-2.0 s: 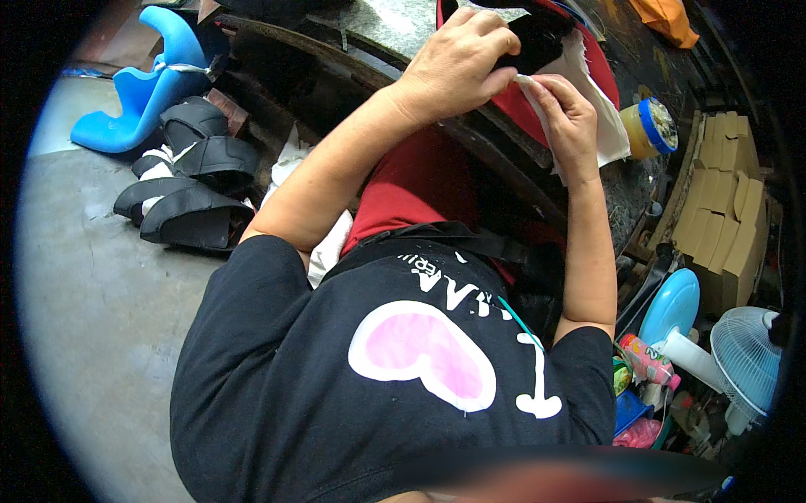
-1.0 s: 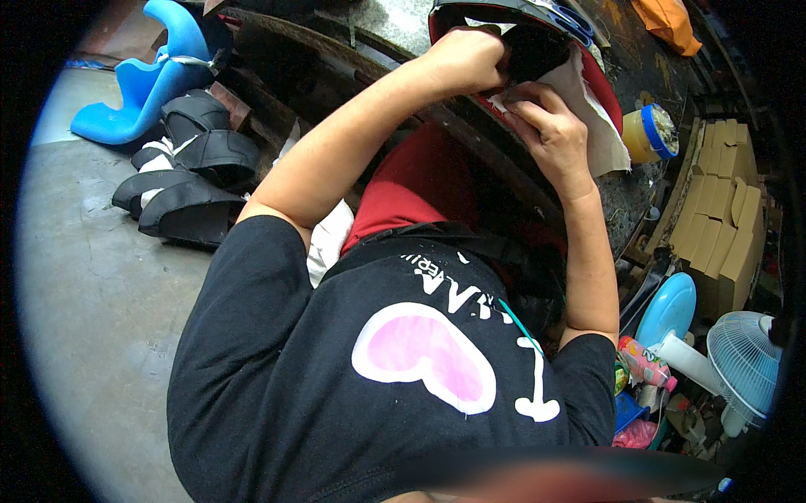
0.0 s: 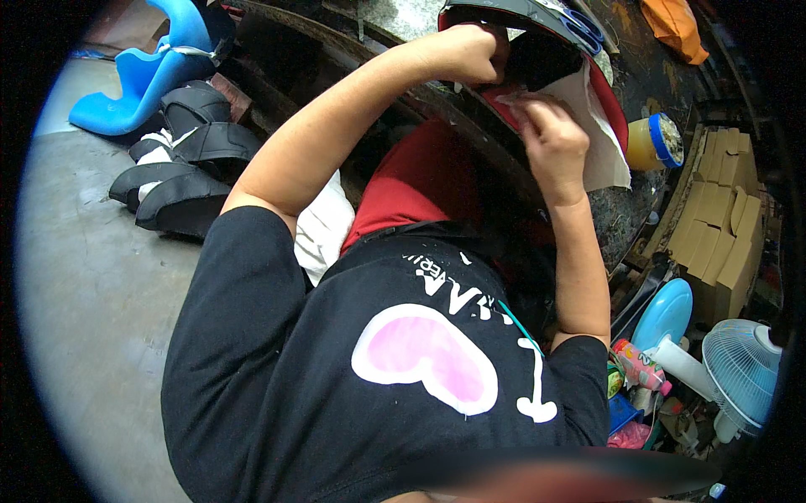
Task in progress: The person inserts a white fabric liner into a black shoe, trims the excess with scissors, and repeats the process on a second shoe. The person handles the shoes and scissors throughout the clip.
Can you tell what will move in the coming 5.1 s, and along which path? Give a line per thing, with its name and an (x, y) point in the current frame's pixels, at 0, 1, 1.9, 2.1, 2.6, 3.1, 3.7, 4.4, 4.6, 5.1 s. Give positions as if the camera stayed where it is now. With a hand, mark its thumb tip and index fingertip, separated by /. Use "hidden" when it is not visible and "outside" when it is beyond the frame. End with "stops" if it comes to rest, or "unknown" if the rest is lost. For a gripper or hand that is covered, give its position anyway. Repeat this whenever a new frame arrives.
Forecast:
red and black shoe upper: (539, 65) (537, 73) (536, 76) (538, 77) (534, 76) (534, 79) (537, 82) (536, 84) (536, 87) (542, 74)
white fabric liner: (584, 123) (573, 132) (570, 135) (568, 135) (570, 130) (567, 139) (554, 140) (558, 145) (555, 147) (564, 133)
left hand: (490, 75)/(489, 70) (488, 83)/(505, 78) (480, 89)/(486, 80) (480, 78)/(483, 73) (482, 79)/(482, 72) (488, 86)/(487, 75) (473, 110)/(494, 103) (497, 115)/(515, 74) (495, 122)/(511, 94) (484, 98)/(507, 91)
right hand: (515, 111)/(525, 98) (508, 128)/(513, 112) (510, 133)/(506, 107) (499, 137)/(497, 107) (512, 116)/(511, 105) (491, 135)/(492, 128) (529, 119)/(524, 93) (591, 115)/(578, 91) (572, 126)/(568, 98) (588, 94)/(600, 72)

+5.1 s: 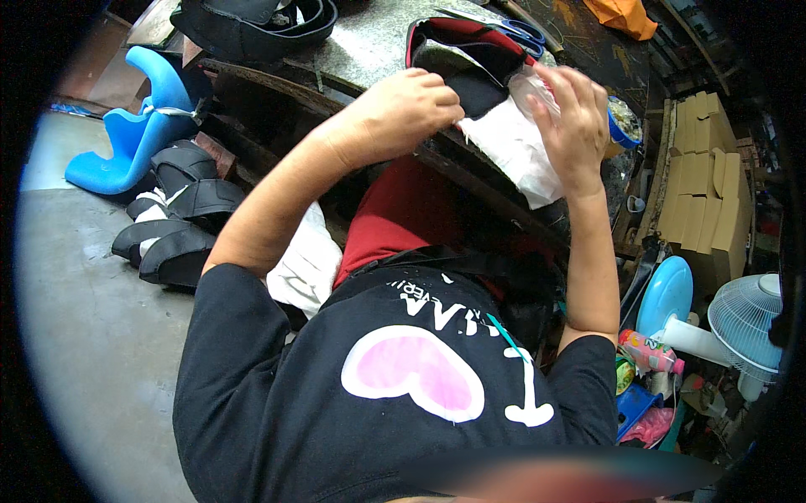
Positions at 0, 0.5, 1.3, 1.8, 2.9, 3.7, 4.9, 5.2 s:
red and black shoe upper: (485, 91) (457, 89) (460, 100) (457, 91) (471, 109) (480, 108) (480, 116) (476, 114)
white fabric liner: (516, 141) (459, 154) (458, 164) (443, 137) (488, 172) (508, 132) (490, 174) (493, 172)
left hand: (435, 125)/(455, 114) (477, 95)/(469, 70) (492, 118)/(495, 75) (499, 227)/(511, 143) (441, 150)/(463, 142) (477, 200)/(502, 188) (437, 175)/(478, 141) (450, 154)/(476, 136)
right hand: (533, 98)/(540, 73) (504, 105)/(496, 81) (510, 139)/(512, 121) (515, 137)/(548, 94) (561, 172)/(535, 151) (491, 184)/(495, 141) (507, 197)/(498, 169) (520, 211)/(525, 139)

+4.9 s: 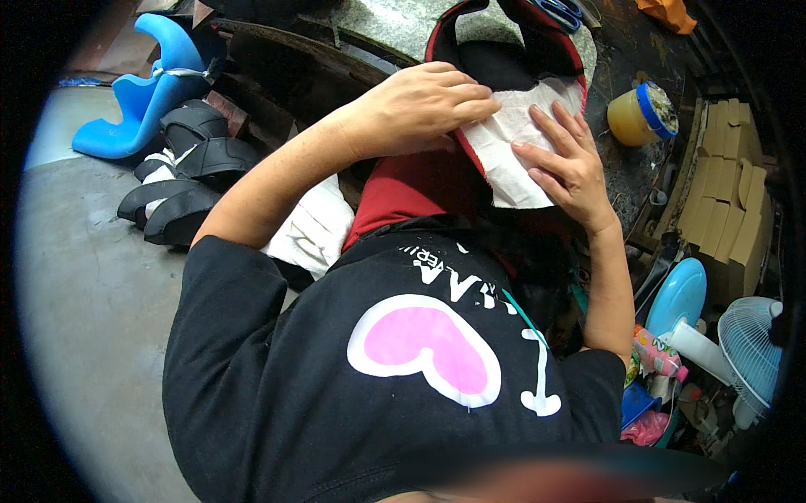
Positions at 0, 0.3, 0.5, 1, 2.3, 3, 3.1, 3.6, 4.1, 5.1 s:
red and black shoe upper: (510, 82) (506, 79) (517, 77) (498, 83) (424, 94) (418, 82) (427, 87) (446, 99) (431, 109) (410, 121)
white fabric liner: (516, 145) (520, 142) (551, 151) (602, 1) outside outside outside (543, 3) (521, 21) (501, 40)
blue-handled scissors: (555, 10) (555, 10) (555, 10) hidden (529, 1) (581, 121) (575, 139) (572, 148) (570, 156) (567, 162)
left hand: (459, 140)/(506, 108) (475, 118)/(505, 102) (486, 97)/(517, 95) (477, 40)/(494, 11) (411, 32)/(423, 6) (386, 13)/outside (395, 13)/outside (422, 28)/outside (426, 49)/(455, 20) (419, 66)/(469, 34)
right hand: (532, 171)/(525, 140) (545, 187)/(556, 111) (576, 238)/(570, 119) (576, 77)/(576, 54) (547, 19)/(554, 6) (561, 152)/(574, 132) (551, 167)/(571, 143) (541, 177)/(565, 162) (542, 190)/(568, 169) (542, 197)/(575, 170)

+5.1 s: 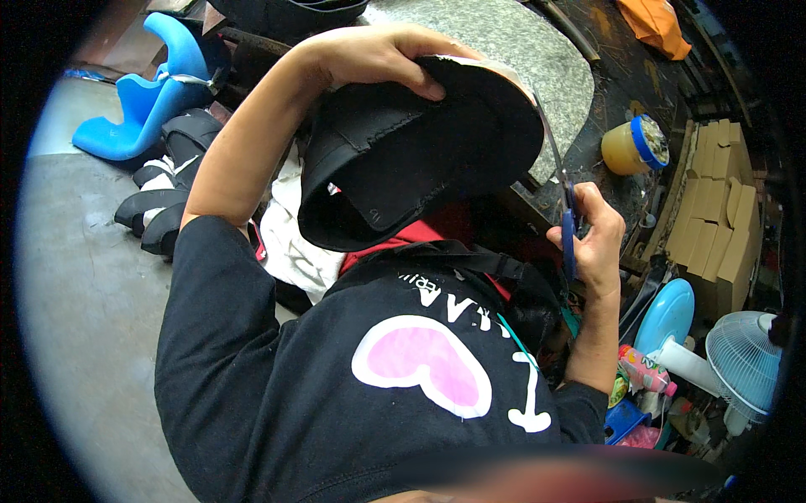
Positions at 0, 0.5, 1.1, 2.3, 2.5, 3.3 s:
red and black shoe upper: (418, 151) (409, 155) (412, 152) (406, 152) (410, 158) (408, 173)
white fabric liner: (510, 75) (517, 107) (526, 128) (508, 144) (507, 152) (503, 163)
blue-handled scissors: (565, 195) (575, 209) (582, 216) (576, 248) (566, 242) (559, 239)
left hand: (431, 97)/(480, 68) (437, 114)/(488, 94) (451, 139)/(504, 119) (365, 148)/(417, 114) (374, 153)/(424, 123) (375, 161)/(433, 145)
right hand: (540, 227)/(571, 201) (559, 236)/(592, 221) (570, 244)/(596, 228) (570, 293)/(580, 246) (557, 285)/(575, 241) (555, 280)/(567, 241)

